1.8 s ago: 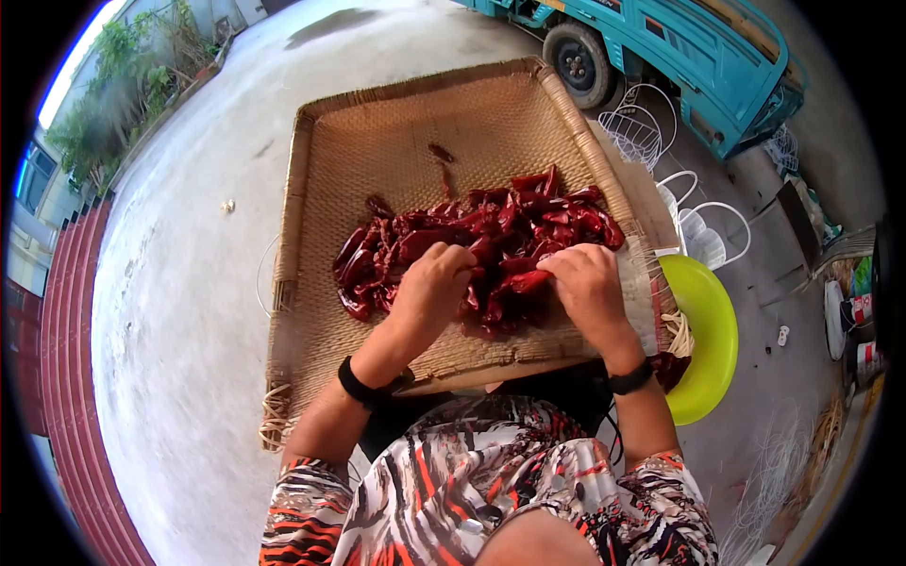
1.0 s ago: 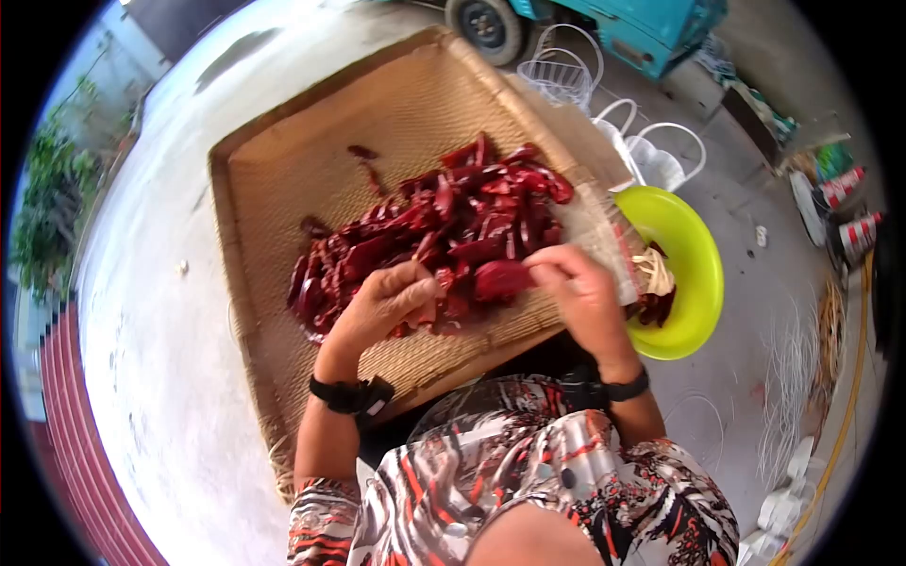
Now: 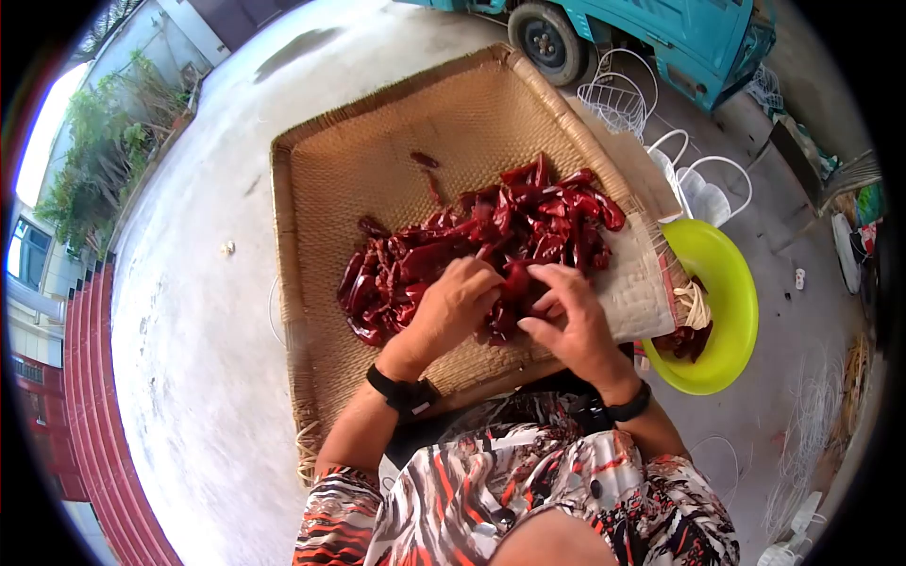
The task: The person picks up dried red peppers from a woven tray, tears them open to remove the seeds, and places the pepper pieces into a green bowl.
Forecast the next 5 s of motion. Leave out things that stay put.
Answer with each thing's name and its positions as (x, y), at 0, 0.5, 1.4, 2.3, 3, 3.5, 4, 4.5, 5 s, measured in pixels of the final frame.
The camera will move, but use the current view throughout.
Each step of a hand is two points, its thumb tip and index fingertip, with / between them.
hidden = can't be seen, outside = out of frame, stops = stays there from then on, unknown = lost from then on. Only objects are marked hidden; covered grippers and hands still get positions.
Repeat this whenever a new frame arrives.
dried red pepper: hidden hidden (528, 268) (523, 286) (740, 287) hidden hidden hidden hidden
dried red pepper: hidden hidden hidden hidden hidden (505, 281) (550, 299) (723, 312) hidden
left hand: (497, 295)/(502, 281) (499, 299)/(516, 296) (496, 313)/(501, 294) (500, 300)/(502, 302) (466, 288)/(464, 273) (478, 294)/(479, 285) (497, 300)/(497, 296) (496, 306)/(489, 292) (494, 290)/(494, 296)
right hand: (529, 319)/(537, 270) (548, 284)/(546, 272) (585, 289)/(582, 267) (522, 281)/(518, 272) (741, 292)/(750, 281) (580, 294)/(582, 269) (585, 280)/(574, 277) (745, 304)/(750, 297) (565, 292)/(558, 266)

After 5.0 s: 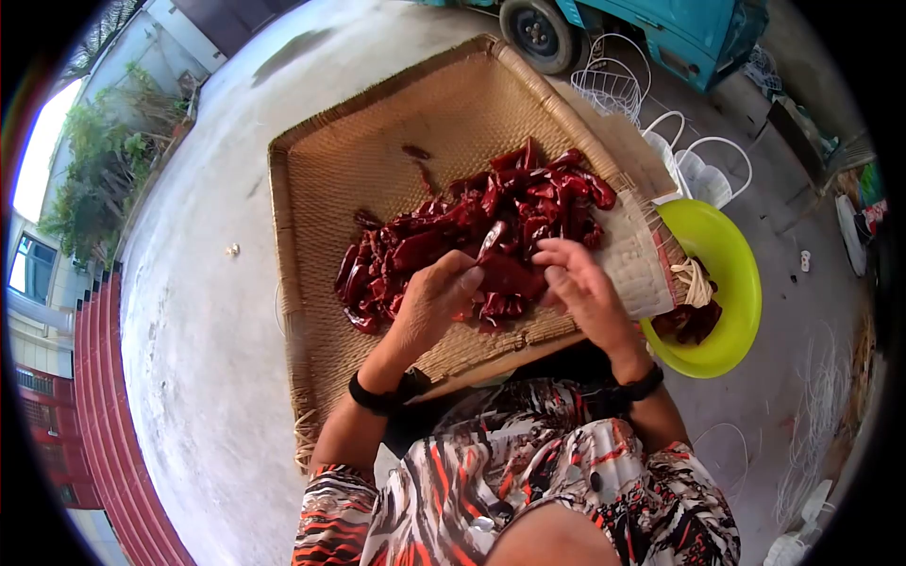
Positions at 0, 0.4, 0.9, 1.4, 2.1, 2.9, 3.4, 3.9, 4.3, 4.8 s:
dried red pepper: (508, 276) (546, 271) (716, 279) hidden hidden hidden hidden hidden hidden hidden
dried red pepper: hidden hidden hidden hidden (430, 293) (560, 283) hidden hidden hidden hidden
dried red pepper: hidden hidden hidden hidden hidden hidden (438, 294) (501, 294) (494, 299) (602, 251)
left hand: (477, 270)/(479, 277) (486, 271)/(495, 277) (517, 297)/(517, 271) (517, 283)/(515, 280) (413, 267)/(400, 247) (474, 287)/(465, 260) (418, 306)/(412, 277) (473, 307)/(468, 294) (473, 289)/(481, 285) (439, 265)/(443, 261)
right hand: (548, 269)/(542, 244) (576, 272)/(569, 264) (741, 291)/(748, 281) (558, 283)/(558, 257) (741, 294)/(750, 284) (604, 270)/(597, 266) (734, 286)/(743, 275) (536, 296)/(535, 268) (523, 295)/(509, 297) (633, 264)/(624, 254)

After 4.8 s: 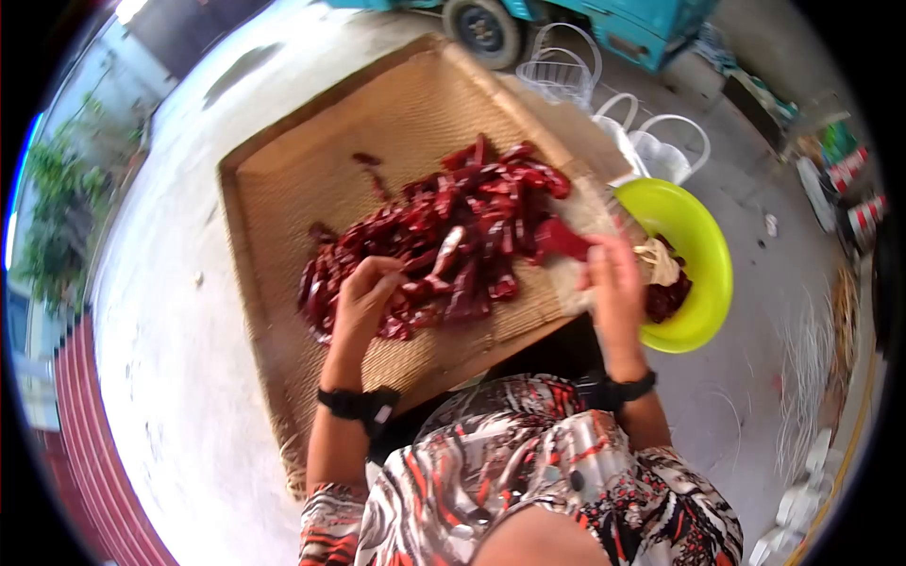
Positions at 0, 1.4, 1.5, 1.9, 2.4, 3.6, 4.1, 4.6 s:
dried red pepper: hidden (438, 273) (475, 241) (669, 229) hidden hidden hidden hidden
long dark red pepper: hidden hidden hidden hidden hidden hidden (398, 250) (425, 255)
left hand: (397, 273)/(401, 269) (398, 271)/(412, 267) (406, 274)/(415, 264) (428, 296)/(436, 270) (434, 295)/(433, 277) (458, 313)/(456, 287) (372, 261)/(387, 256) (383, 266)/(402, 260)
right hand: (596, 250)/(585, 240) (463, 289)/(454, 277) (495, 263)/(483, 254) (674, 235)/(661, 220) (530, 262)/(518, 249) (609, 211)/(606, 197) (427, 212)/(431, 210) (461, 216)/(455, 223)

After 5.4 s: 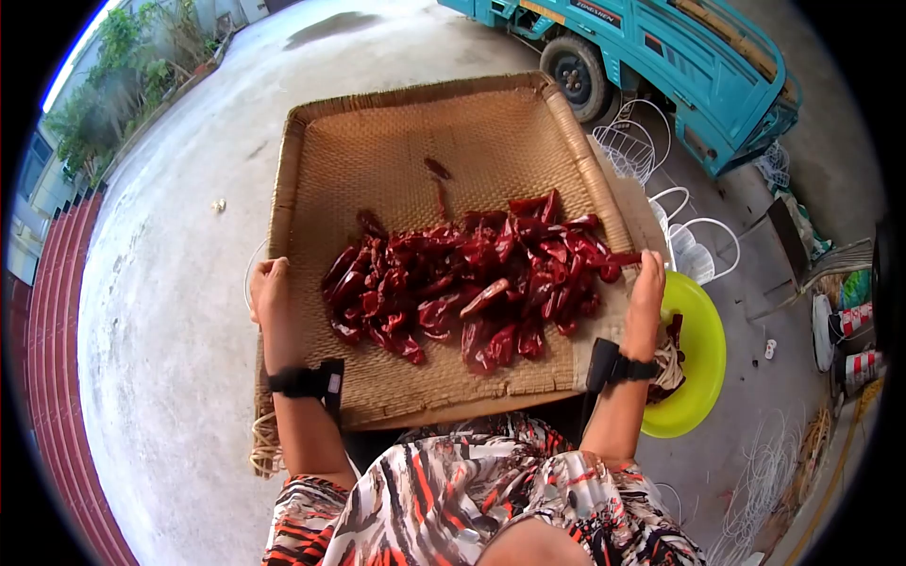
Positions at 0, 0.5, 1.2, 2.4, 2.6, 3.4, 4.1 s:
red pepper with pale patch: (484, 297) (484, 297) (488, 289) (667, 267) hidden hidden hidden
left hand: (281, 264)/(278, 267) (356, 244)/(345, 222) (475, 340)/(469, 318) (465, 315)/(475, 288) (467, 314)/(481, 283) (437, 283)/(448, 269) (426, 282)/(437, 262)
right hand: (648, 252)/(639, 251) (681, 264)/(666, 258) (512, 280)/(510, 264) (680, 276)/(686, 269) (640, 272)/(648, 258) (529, 263)/(534, 240) (627, 284)/(643, 271)

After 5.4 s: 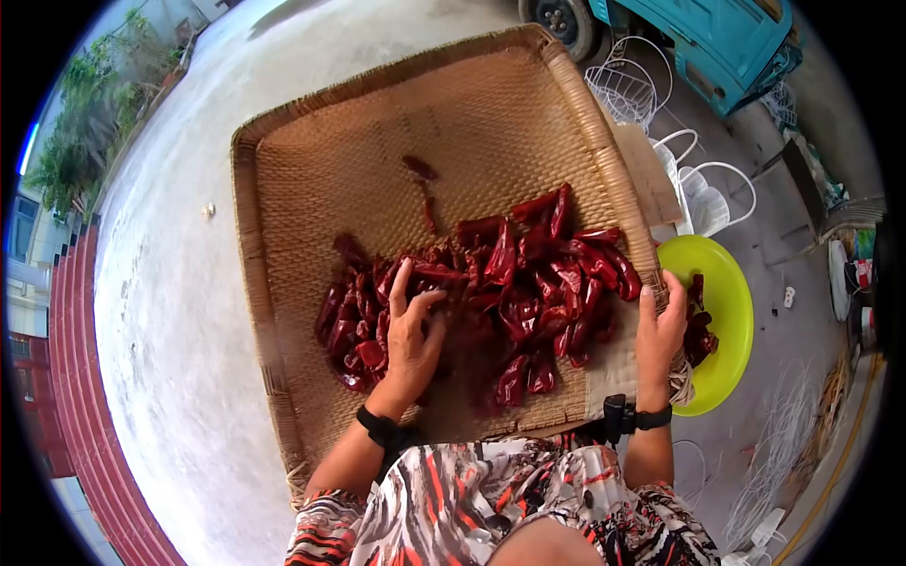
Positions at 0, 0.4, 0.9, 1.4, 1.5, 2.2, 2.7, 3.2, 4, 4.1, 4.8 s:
dried red pepper: hidden hidden (441, 297) (450, 322) (456, 328) hidden hidden hidden hidden hidden hidden
left hand: (434, 318)/(443, 295) (435, 317)/(434, 287) (433, 311)/(401, 273) (433, 317)/(438, 311) (436, 317)/(446, 312) (468, 421)/(471, 417) (450, 481)/(456, 473) (399, 504)/(406, 489) (403, 508)/(410, 492) (403, 508)/(411, 491) (397, 500)/(387, 482)
right hand: (649, 289)/(666, 273) (501, 320)/(501, 285) (470, 295)/(469, 284) (468, 327)/(466, 316) (475, 335)/(475, 324) (710, 315)/(723, 301) (498, 461)/(492, 452) (512, 484)/(493, 465) (522, 483)/(507, 468) (519, 478)/(513, 465) (527, 465)/(513, 458)

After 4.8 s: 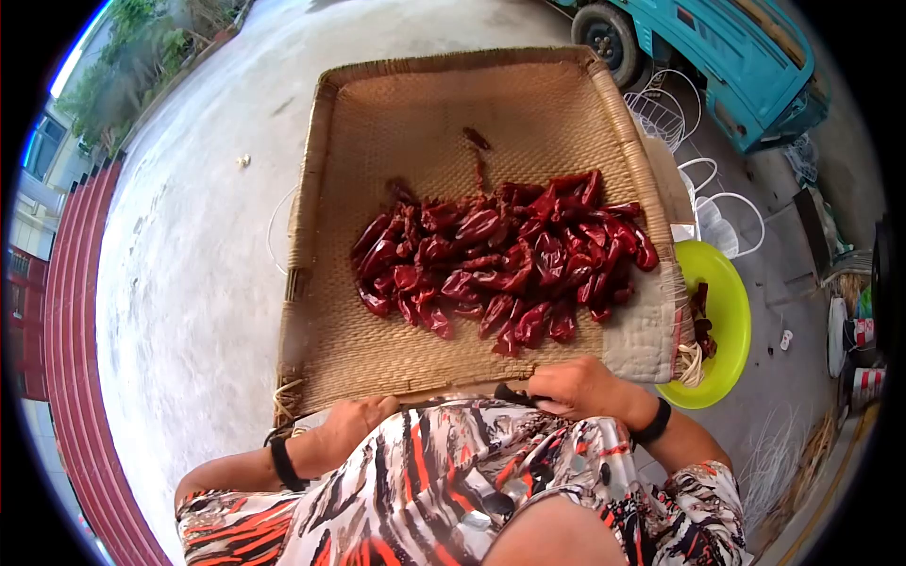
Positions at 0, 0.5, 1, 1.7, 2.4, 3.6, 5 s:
left hand: (396, 433)/(389, 413) (406, 433)/(403, 414) (403, 434)/(405, 415) (487, 405)/(505, 393) (543, 386)/(527, 377) (520, 443)/(539, 434) (498, 430)/(513, 417)
right hand: (542, 404)/(530, 392) (583, 437)/(580, 421) (587, 453)/(573, 444) (591, 423)/(596, 416) (563, 418)/(575, 405) (597, 474)/(592, 469) (586, 445)/(594, 438)

